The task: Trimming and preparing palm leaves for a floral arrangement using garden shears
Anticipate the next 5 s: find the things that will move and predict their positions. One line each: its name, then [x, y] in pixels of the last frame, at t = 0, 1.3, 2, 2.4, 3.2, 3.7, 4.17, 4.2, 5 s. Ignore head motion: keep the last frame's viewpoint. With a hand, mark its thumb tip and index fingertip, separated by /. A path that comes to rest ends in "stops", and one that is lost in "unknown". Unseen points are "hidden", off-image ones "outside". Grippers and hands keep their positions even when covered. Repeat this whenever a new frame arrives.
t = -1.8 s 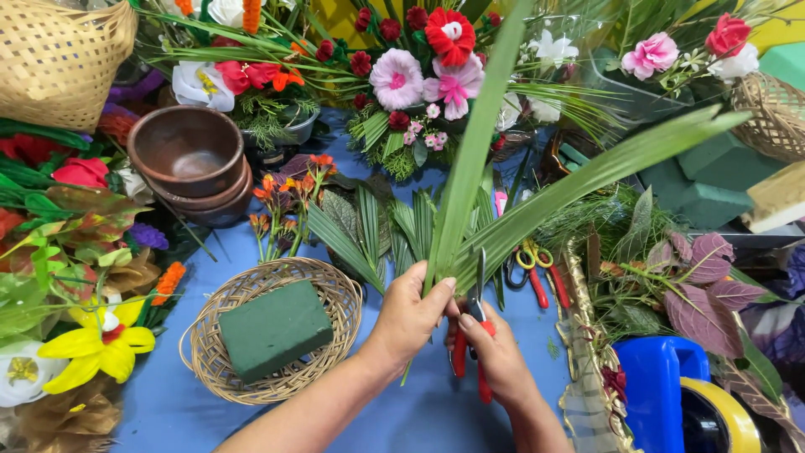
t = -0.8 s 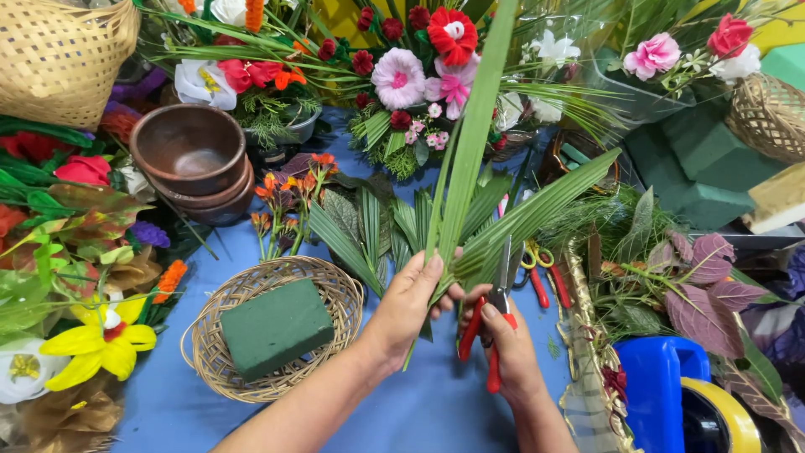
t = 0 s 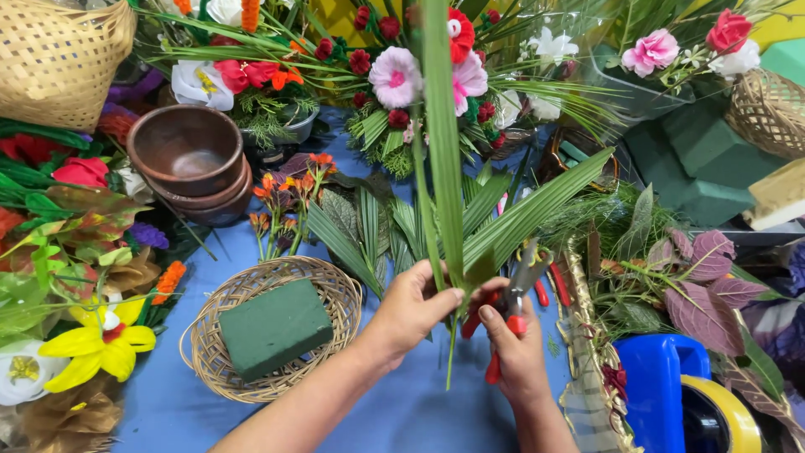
red-handled garden shears: [511, 302] [540, 304] [484, 317] [480, 314] [479, 312] [486, 308] [488, 310] stops
forked palm leaf sprig: [450, 258] [493, 273] [465, 254] [462, 257] [458, 254] [468, 256] [470, 256] [469, 256] [478, 256]
left hand: [461, 291]/[465, 277] [487, 337]/[481, 337] [472, 297]/[474, 302] [470, 299]/[468, 305] [468, 297]/[460, 311] [474, 307]/[465, 324] stops
right hand: [482, 309]/[484, 289] [517, 298]/[521, 282] [479, 320]/[467, 284] [467, 322]/[456, 307] [463, 319]/[452, 309] [471, 313]/[461, 304] [473, 314]/[465, 301] [473, 315]/[465, 302] [479, 317]/[466, 295]

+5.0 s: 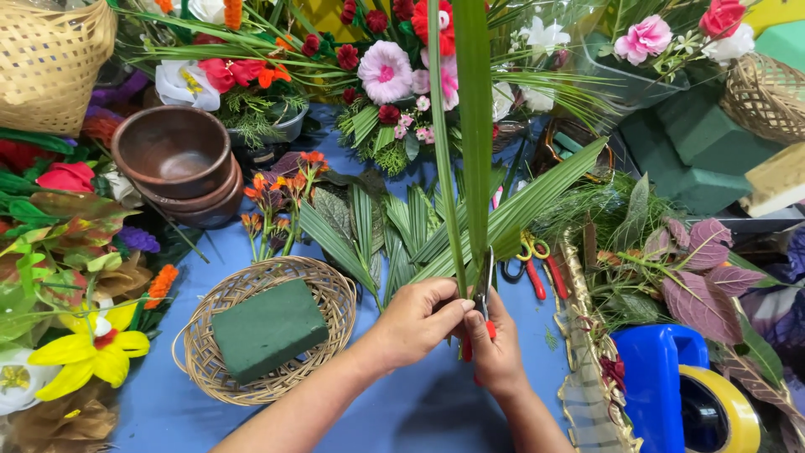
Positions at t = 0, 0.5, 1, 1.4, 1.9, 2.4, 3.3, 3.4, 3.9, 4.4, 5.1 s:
red-handled garden shears: [483, 311] [484, 315] [464, 313] [422, 366] [405, 371] [401, 379] [401, 379] [401, 379] [401, 379] [401, 379] [405, 373]
forked palm leaf sprig: [470, 252] [477, 258] [446, 228] [408, 207] [415, 210] [414, 209] [421, 206] [420, 206] [433, 208] [424, 208] [436, 212]
broad ribbed palm leaf: hidden hidden hidden [517, 229] [517, 229] [491, 327] [468, 376] stops
left hand: [468, 303]/[458, 325] [469, 308]/[462, 326] [447, 279]/[437, 296] [414, 250]/[394, 273] [417, 255]/[396, 277] [416, 253]/[390, 273] [415, 253]/[405, 266] [412, 253]/[408, 259] [416, 262]/[409, 257] [410, 258]/[401, 249] [415, 256]/[414, 253]
right hand: [473, 313]/[461, 291] [473, 318]/[460, 300] [449, 322]/[447, 307] [396, 392]/[423, 351] [361, 405]/[396, 346] [469, 402]/[481, 358] [694, 373]/[677, 356] [622, 284]/[614, 278] [487, 258]/[491, 252] [430, 344]/[447, 302] [402, 409]/[423, 329]

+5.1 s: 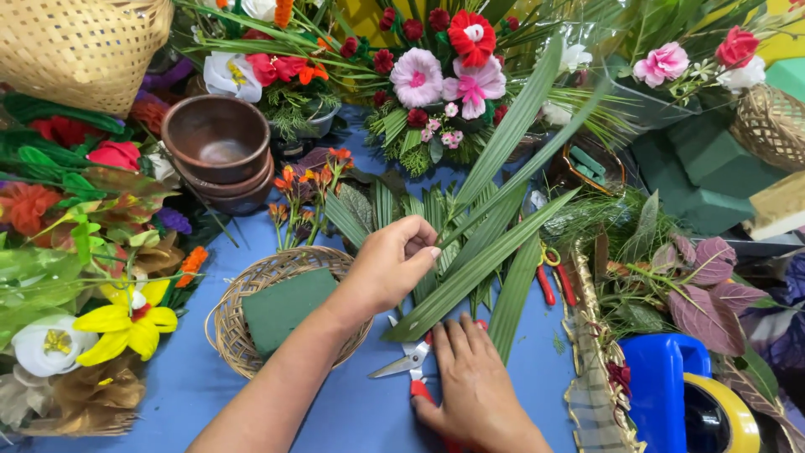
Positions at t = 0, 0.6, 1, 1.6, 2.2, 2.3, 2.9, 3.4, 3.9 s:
red-handled garden shears: [419, 364] [459, 364] [486, 362] [511, 267] [494, 265] [493, 265] [482, 275] stops
forked palm leaf sprig: [458, 211] [437, 198] [442, 203] [457, 212] [464, 240] [465, 240] [462, 241] [462, 241] [466, 254]
long pointed palm leaf: [481, 267] [489, 254] [481, 266] [435, 341] stops
left hand: [435, 252]/[434, 249] [425, 236]/[423, 230] [426, 246]/[424, 236] [436, 259]/[436, 249] [437, 284]/[435, 273] [438, 285]/[435, 275] [436, 284]/[434, 274] [435, 284]/[434, 275] [438, 292]/[438, 296]
right hand: [411, 401]/[435, 324] [466, 389]/[450, 354] [485, 395]/[457, 357] [499, 291]/[485, 257] [485, 274]/[474, 252] [483, 274]/[474, 254] [468, 282]/[461, 267] [467, 279]/[459, 274] [480, 281]/[465, 263]

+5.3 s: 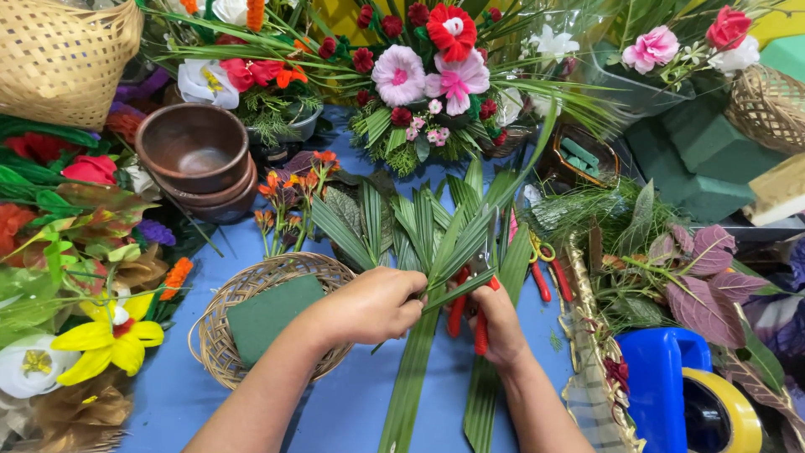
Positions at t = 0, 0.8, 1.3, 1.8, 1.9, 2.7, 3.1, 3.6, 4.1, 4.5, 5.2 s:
red-handled garden shears: [479, 277] [487, 271] [541, 257] [552, 255] [552, 256] [558, 256] [571, 258] [583, 261] [578, 259] [572, 257] [541, 262]
forked palm leaf sprig: [450, 271] [419, 232] [391, 232] stops
long pointed palm leaf: [418, 346] [418, 346] [418, 346] [418, 346] [418, 346] [453, 357] [463, 373] stops
broad ribbed palm leaf: [483, 371] [483, 371] [483, 371] [483, 371] [483, 371] [483, 371] [483, 371] [506, 359] [493, 354] [490, 340] [490, 329]
narrow palm leaf strip: [522, 176] [522, 176] [522, 176] [522, 176] [522, 176] [522, 176] [522, 176] [522, 176] [500, 376] [472, 371] [475, 335]
short wide palm leaf tip: [493, 201] [493, 201] [493, 201] [493, 201] [493, 201] [468, 201] [469, 211] [469, 211] [469, 211] [493, 224] [505, 216]
left hand: [416, 303]/[411, 314] [394, 265]/[401, 259] [393, 251]/[383, 204] [454, 304]/[450, 280] [460, 303]/[453, 284] [436, 248]/[438, 237] [464, 270]/[468, 269] [516, 344]/[502, 321] [504, 338]/[493, 312] [495, 312]/[485, 302] [462, 270]/[454, 215]
right hand: [465, 290]/[453, 282] [479, 276]/[462, 266] [536, 261]/[514, 246] [540, 256]/[525, 243] [542, 255]/[527, 243] [546, 253]/[535, 242] [562, 252]/[549, 242] [574, 252]/[564, 241] [563, 252]/[557, 242] [556, 254]/[552, 242] [524, 259]/[527, 246]

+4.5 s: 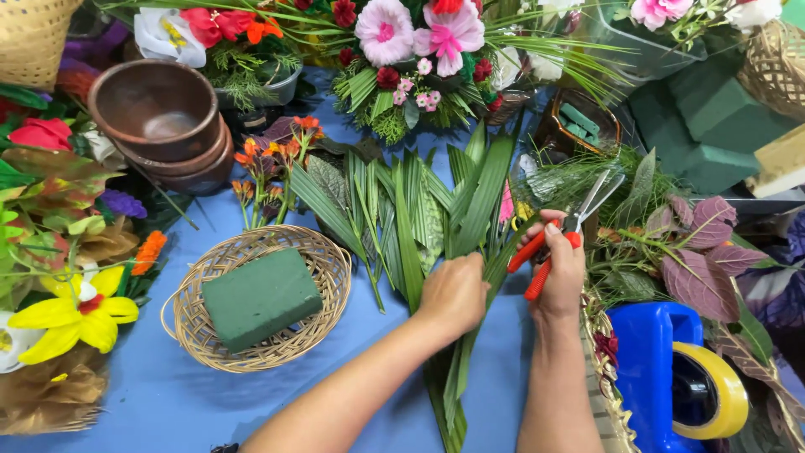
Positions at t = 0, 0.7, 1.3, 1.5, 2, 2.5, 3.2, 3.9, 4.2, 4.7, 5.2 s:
red-handled garden shears: [566, 230] [534, 235] [527, 234] [523, 236] [479, 254] [472, 249] [465, 256] [462, 260] [462, 259] [467, 259] [496, 241]
broad ribbed palm leaf: [475, 317] [473, 307] [464, 304] [443, 301] [421, 307] [410, 314] stops
narrow palm leaf strip: [460, 346] [475, 309] [463, 226] [466, 198] [470, 174] [495, 174] [471, 181] [463, 201] [458, 204] [427, 267] [375, 286]
left hand: [485, 287]/[476, 277] [452, 243]/[443, 186] [453, 258]/[443, 222] [459, 231]/[448, 211] [441, 201]/[452, 190] [457, 220]/[459, 209] [449, 214]/[447, 209] [445, 223]/[445, 159] [441, 226]/[456, 184] [429, 215]/[446, 170] [380, 222]/[393, 217]
right hand: [550, 226]/[546, 214] [517, 232]/[520, 219] [511, 233]/[511, 218] [503, 238]/[502, 219] [461, 263]/[455, 241] [456, 256]/[449, 248] [447, 263]/[442, 255] [447, 268]/[443, 266] [448, 270]/[443, 269] [452, 267]/[447, 262] [478, 249]/[471, 234]

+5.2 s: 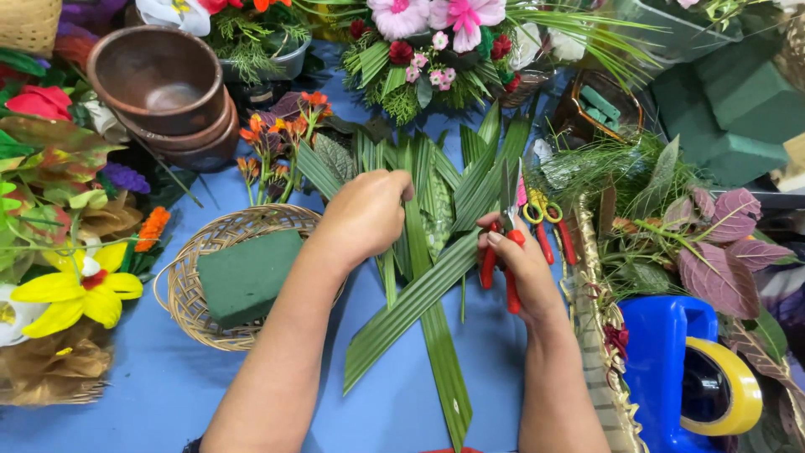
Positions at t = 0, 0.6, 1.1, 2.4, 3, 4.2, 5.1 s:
red-handled garden shears: [508, 229] [521, 225] [553, 218] [517, 227] [501, 230] [508, 230] [512, 228]
broad ribbed palm leaf: [415, 299] [415, 299] [443, 292] [467, 252] [452, 256] [454, 264] [443, 278]
left hand: [390, 205]/[402, 200] [428, 178]/[424, 143] [475, 240]/[478, 212] [462, 226]/[474, 200] [469, 211]/[482, 180] [468, 223]/[491, 177] [444, 212]/[467, 167]
right hand: [490, 236]/[482, 221] [506, 228]/[497, 213] [540, 217]/[532, 206] [496, 230]/[493, 206] [481, 238]/[475, 211] [489, 228]/[484, 216] [493, 227]/[489, 223]

